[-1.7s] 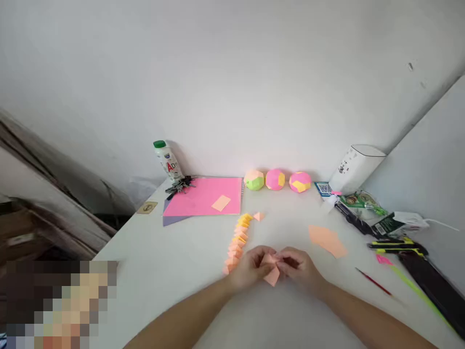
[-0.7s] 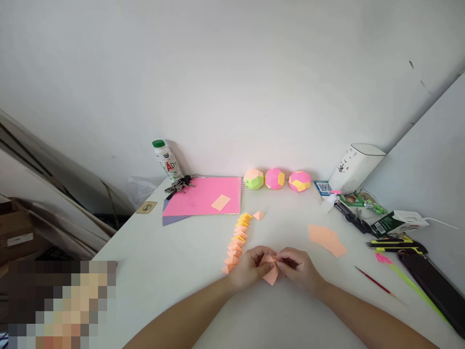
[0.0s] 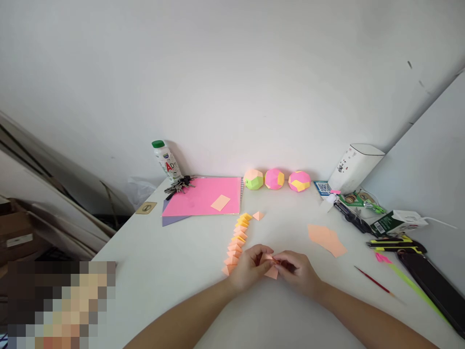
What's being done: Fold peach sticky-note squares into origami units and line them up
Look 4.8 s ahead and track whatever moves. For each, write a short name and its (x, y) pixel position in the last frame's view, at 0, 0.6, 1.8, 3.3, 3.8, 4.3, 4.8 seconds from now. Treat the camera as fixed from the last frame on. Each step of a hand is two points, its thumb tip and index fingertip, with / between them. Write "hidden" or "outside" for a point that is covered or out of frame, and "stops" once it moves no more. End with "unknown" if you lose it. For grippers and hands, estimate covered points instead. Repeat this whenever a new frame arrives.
peach folded sticky note: (272, 269) (272, 270) (273, 270) (275, 281) (274, 279) (274, 269) (277, 269)
left hand: (274, 261)/(273, 255) (275, 260)/(270, 264) (275, 262)/(271, 265) (272, 269)/(270, 274) (273, 266)/(268, 271) (273, 258)/(266, 264) (275, 265)/(266, 271)
right hand: (276, 264)/(272, 264) (276, 263)/(273, 266) (278, 264)/(280, 270) (279, 270)/(283, 274) (276, 269)/(285, 276) (279, 260)/(284, 273) (279, 263)/(293, 272)

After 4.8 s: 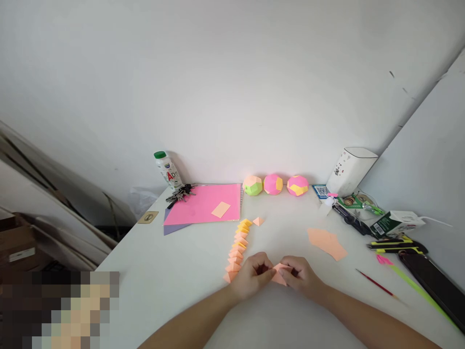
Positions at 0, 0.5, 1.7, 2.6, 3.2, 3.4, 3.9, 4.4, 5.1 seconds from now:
peach folded sticky note: (278, 274) (276, 261) (273, 263) (274, 270) stops
left hand: (276, 270)/(267, 276) (271, 257)/(265, 267) (271, 261)/(267, 249) (275, 266)/(276, 258) stops
right hand: (279, 268)/(294, 276) (278, 270)/(285, 276) (280, 263)/(276, 254) (279, 265)/(276, 265) stops

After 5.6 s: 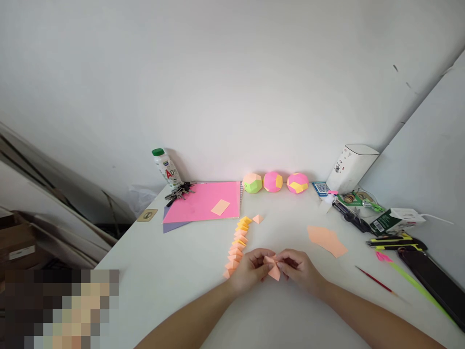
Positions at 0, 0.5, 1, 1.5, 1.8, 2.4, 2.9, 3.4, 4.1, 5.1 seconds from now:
peach folded sticky note: (274, 269) (274, 270) (275, 268) (272, 264) (274, 263) (274, 266) (275, 269) (275, 260) stops
left hand: (275, 263)/(274, 256) (275, 265)/(275, 257) (276, 264)/(274, 257) (276, 263)/(275, 269) (274, 263)/(278, 270) (277, 267)/(276, 269) (275, 267)/(272, 271) (270, 254)/(260, 265) (270, 252)/(266, 267) (272, 256)/(271, 267)
right hand: (278, 262)/(275, 265) (277, 263)/(273, 265) (277, 265)/(273, 265) (276, 266)/(276, 270) (277, 265)/(275, 266) (278, 265)/(278, 272) (276, 268)/(281, 275) (280, 260)/(285, 266) (278, 272)/(278, 267) (279, 272)/(277, 274)

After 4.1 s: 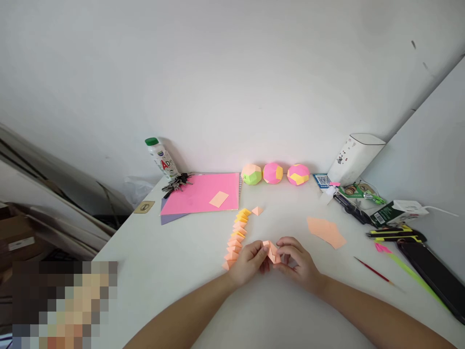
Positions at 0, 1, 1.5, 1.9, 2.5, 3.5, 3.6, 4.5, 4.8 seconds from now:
left hand: (269, 244)/(265, 259) (272, 249)/(271, 259) (272, 247)/(270, 258) (275, 253)/(274, 264) (274, 253)/(283, 258) (274, 258)/(282, 269) (274, 261)/(282, 268) (276, 255)/(274, 264) (276, 254)/(274, 266)
right hand: (278, 264)/(278, 259) (279, 264)/(276, 266) (281, 264)/(270, 267) (280, 266)/(269, 270) (277, 253)/(279, 259) (277, 254)/(279, 261) (278, 253)/(279, 261) (278, 260)/(279, 264) (281, 261)/(280, 265)

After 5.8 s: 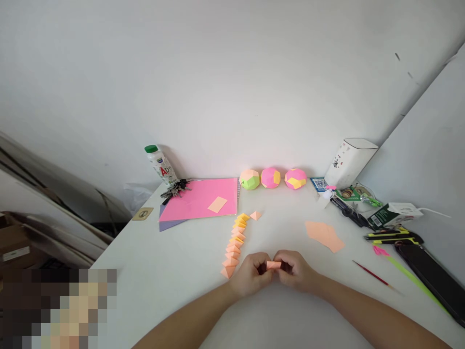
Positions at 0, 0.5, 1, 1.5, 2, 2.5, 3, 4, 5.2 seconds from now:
left hand: (272, 273)/(263, 274) (272, 267)/(262, 269) (270, 255)/(262, 258) (270, 252)/(269, 258) (271, 258)/(275, 253) (270, 257)/(276, 252) (270, 256)/(275, 252) (270, 261)/(278, 255) (272, 268)/(277, 254)
right hand: (279, 272)/(281, 273) (278, 266)/(284, 268) (275, 261)/(281, 266) (278, 262)/(283, 269) (277, 262)/(274, 270) (277, 262)/(275, 269) (278, 264)/(272, 274) (276, 262)/(279, 264) (275, 266)/(281, 271)

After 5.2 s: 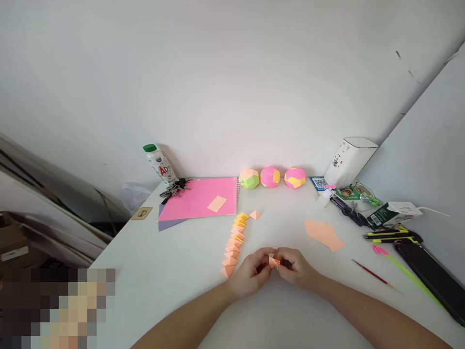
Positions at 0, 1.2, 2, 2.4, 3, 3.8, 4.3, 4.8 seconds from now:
left hand: (271, 267)/(277, 253) (272, 267)/(277, 253) (269, 262)/(272, 249) (272, 261)/(266, 269) (275, 262)/(266, 272) (271, 256)/(267, 274) (272, 267)/(263, 272) (271, 264)/(268, 272)
right hand: (274, 265)/(281, 271) (279, 267)/(282, 268) (277, 258)/(283, 267) (279, 264)/(279, 265) (277, 264)/(268, 262) (276, 263)/(272, 267) (278, 260)/(283, 261) (276, 269)/(278, 271)

